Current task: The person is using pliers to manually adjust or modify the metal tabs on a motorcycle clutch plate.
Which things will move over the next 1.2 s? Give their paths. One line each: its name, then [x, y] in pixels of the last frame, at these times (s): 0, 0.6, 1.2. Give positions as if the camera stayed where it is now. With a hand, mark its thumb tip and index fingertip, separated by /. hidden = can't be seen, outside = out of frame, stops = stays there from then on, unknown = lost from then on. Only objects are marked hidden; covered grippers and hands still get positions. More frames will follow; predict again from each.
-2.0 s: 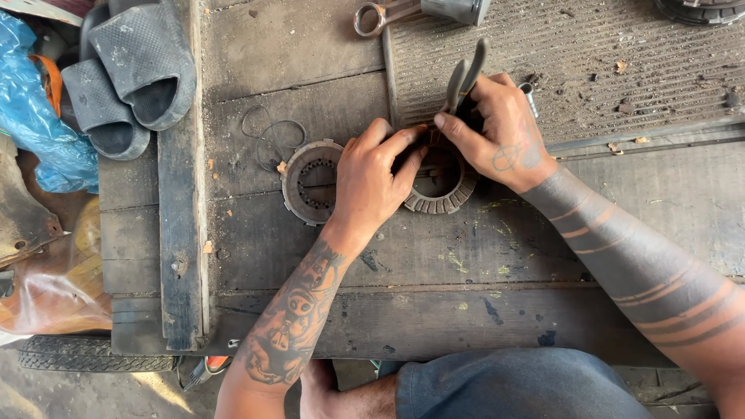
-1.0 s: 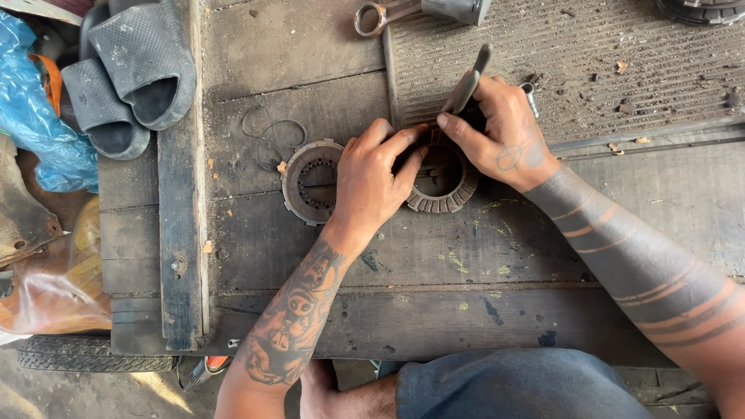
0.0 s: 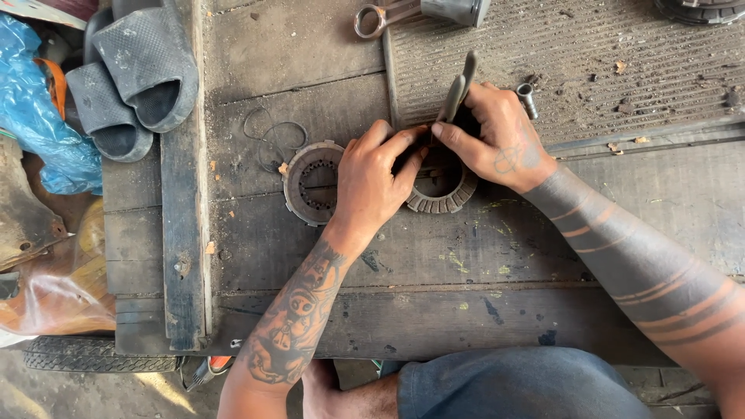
gray-handled pliers: [455, 101] [494, 73] [655, 219]
ring-shaped clutch plate with friction pads: [436, 172] [423, 184] [391, 400]
left hand: [422, 152]/[427, 132] [413, 154]/[409, 131] [346, 377]/[359, 359]
right hand: [438, 126]/[445, 120] [464, 93]/[472, 91] [591, 201]/[600, 194]

